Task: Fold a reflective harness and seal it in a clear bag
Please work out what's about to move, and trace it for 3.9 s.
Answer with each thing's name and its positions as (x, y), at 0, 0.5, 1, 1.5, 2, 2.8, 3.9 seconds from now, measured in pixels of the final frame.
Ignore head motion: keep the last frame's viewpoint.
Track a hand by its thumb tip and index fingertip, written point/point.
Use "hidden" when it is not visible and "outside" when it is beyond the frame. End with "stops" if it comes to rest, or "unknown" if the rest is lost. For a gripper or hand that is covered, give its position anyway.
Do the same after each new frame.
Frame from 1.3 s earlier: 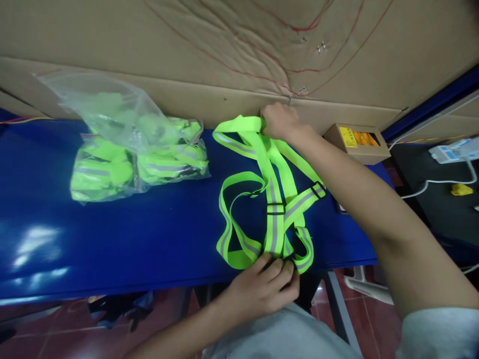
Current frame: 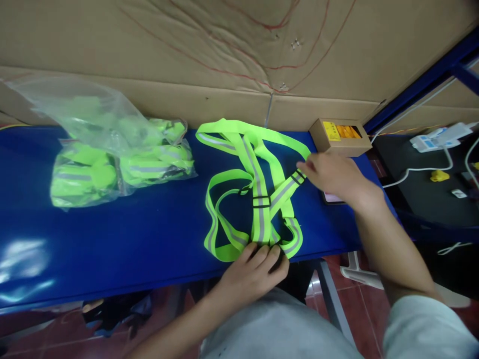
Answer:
neon green reflective harness: (260, 187) (258, 186) (249, 188) (250, 188) (255, 188) (257, 187) (248, 186)
left hand: (274, 264)/(285, 257) (282, 274)/(283, 249) (275, 249)/(262, 214) (213, 231)/(226, 216) (276, 245)/(279, 217) (258, 150)/(248, 135) (223, 116)/(226, 119)
right hand: (297, 166)/(307, 171) (293, 196)/(298, 178) (282, 225)/(279, 208) (302, 229)/(293, 214) (290, 225)/(294, 204) (290, 151)/(291, 141) (265, 154)/(277, 166)

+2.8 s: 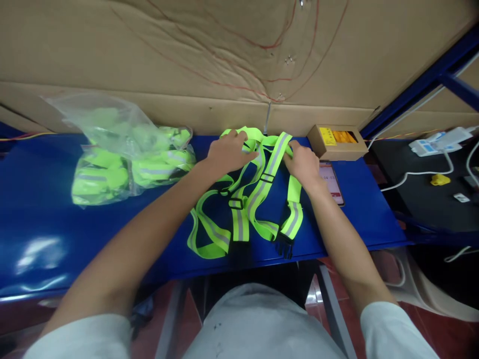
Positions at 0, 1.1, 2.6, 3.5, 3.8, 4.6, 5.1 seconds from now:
neon green reflective harness: (257, 189) (248, 188) (254, 190) (258, 184) (257, 186) (249, 185) (246, 184)
left hand: (257, 155)/(248, 140) (224, 124)/(228, 127) (236, 150)/(226, 133) (234, 257)/(260, 239) (237, 264)/(263, 254) (253, 244)/(247, 227) (253, 240)/(243, 227)
right hand: (287, 155)/(289, 146) (263, 158)/(275, 169) (258, 174)/(251, 153) (306, 217)/(287, 209) (302, 251)/(291, 244) (279, 249)/(273, 232) (273, 241)/(272, 224)

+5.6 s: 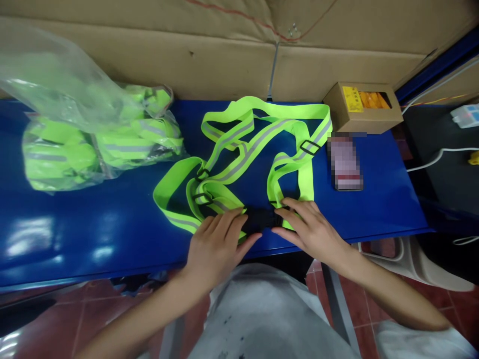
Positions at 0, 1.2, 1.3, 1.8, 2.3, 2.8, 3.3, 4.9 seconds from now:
neon green reflective harness: (245, 164) (252, 167) (255, 165) (247, 164) (247, 171) (251, 170) (259, 172) (260, 176)
left hand: (260, 232)/(246, 217) (235, 171)/(231, 154) (238, 170)/(234, 151) (280, 241)/(286, 216) (272, 254)/(282, 233) (266, 255)/(279, 247) (266, 257)/(276, 250) (250, 271)/(260, 258)
right hand: (275, 231)/(276, 213) (275, 174)/(280, 154) (272, 181)/(270, 161) (275, 87)/(271, 87) (253, 98)/(253, 99) (258, 50)/(252, 57) (265, 76)/(270, 63) unknown

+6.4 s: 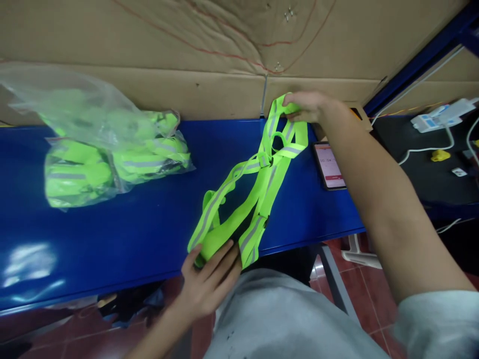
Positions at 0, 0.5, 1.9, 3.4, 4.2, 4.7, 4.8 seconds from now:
neon green reflective harness: (258, 177) (260, 180) (269, 180) (272, 173) (269, 166) (274, 160) (273, 160)
left hand: (235, 262)/(240, 266) (237, 261)/(245, 261) (261, 250)/(265, 242) (264, 232)/(266, 224) (273, 231)/(268, 220) (264, 192)/(263, 191) (267, 197)/(266, 193)
right hand: (277, 97)/(278, 101) (286, 113)/(291, 109) (286, 114)/(294, 108) (287, 118)/(295, 111) (287, 115)/(294, 109) (281, 119)/(286, 115) (281, 118)/(287, 115)

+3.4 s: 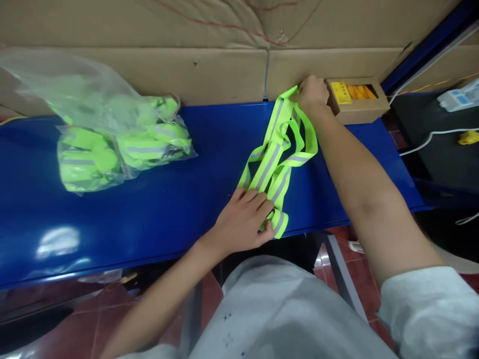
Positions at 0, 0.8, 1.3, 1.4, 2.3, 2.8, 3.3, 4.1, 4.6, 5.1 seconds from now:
neon green reflective harness: (276, 160) (273, 151) (278, 145) (278, 145) (285, 135) (285, 134) (283, 130) (278, 138) (275, 142) (274, 141)
left hand: (268, 217)/(270, 210) (276, 216)/(271, 205) (267, 177)/(267, 177) (270, 182)/(269, 179) (292, 160)/(280, 160) (291, 182)/(290, 156) (296, 157)/(281, 153) (292, 161)/(282, 147) (289, 180)/(286, 153) (286, 175)/(289, 159)
right hand: (293, 100)/(302, 91) (293, 96)/(301, 89) (287, 101)/(293, 96) (287, 100)/(294, 96) (285, 98)/(292, 97) (287, 100)/(293, 98) (276, 107)/(280, 104) (268, 118)/(273, 114) (268, 117)/(271, 115) (267, 115)/(269, 112)

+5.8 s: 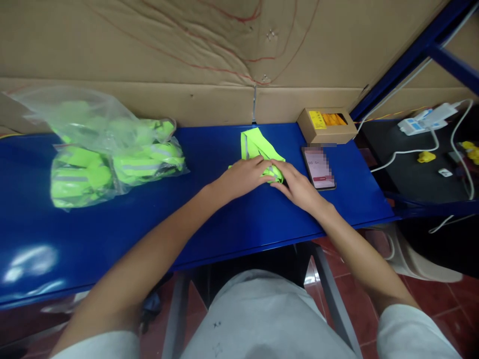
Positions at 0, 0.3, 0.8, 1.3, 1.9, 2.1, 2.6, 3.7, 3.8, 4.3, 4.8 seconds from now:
neon green reflective harness: (260, 158) (258, 157) (256, 154) (253, 146) (252, 139) (251, 143) (248, 143) (244, 155) (243, 154) (253, 141) (270, 149)
empty clear zip bag: (76, 118) (76, 118) (76, 118) (76, 118) (76, 118) (76, 118) (76, 118) (76, 118) (76, 118) (118, 93) (205, 133)
left hand: (274, 176)/(271, 167) (270, 150)/(266, 146) (264, 165)/(259, 152) (259, 143)/(252, 148) (250, 126)/(245, 125) (250, 131)/(245, 132) (249, 149)/(245, 135) (213, 131)/(209, 112) (133, 104)/(105, 73) (129, 83)/(104, 60) (234, 150)/(242, 151)
right hand: (273, 183)/(270, 161) (269, 154)/(270, 156) (268, 150)/(264, 150) (256, 145)/(263, 147) (251, 126)/(252, 125) (252, 129)/(253, 134) (246, 149)/(247, 130) (246, 157)/(246, 149) (244, 157)/(245, 149) (253, 146)/(258, 136) (270, 156)/(273, 145)

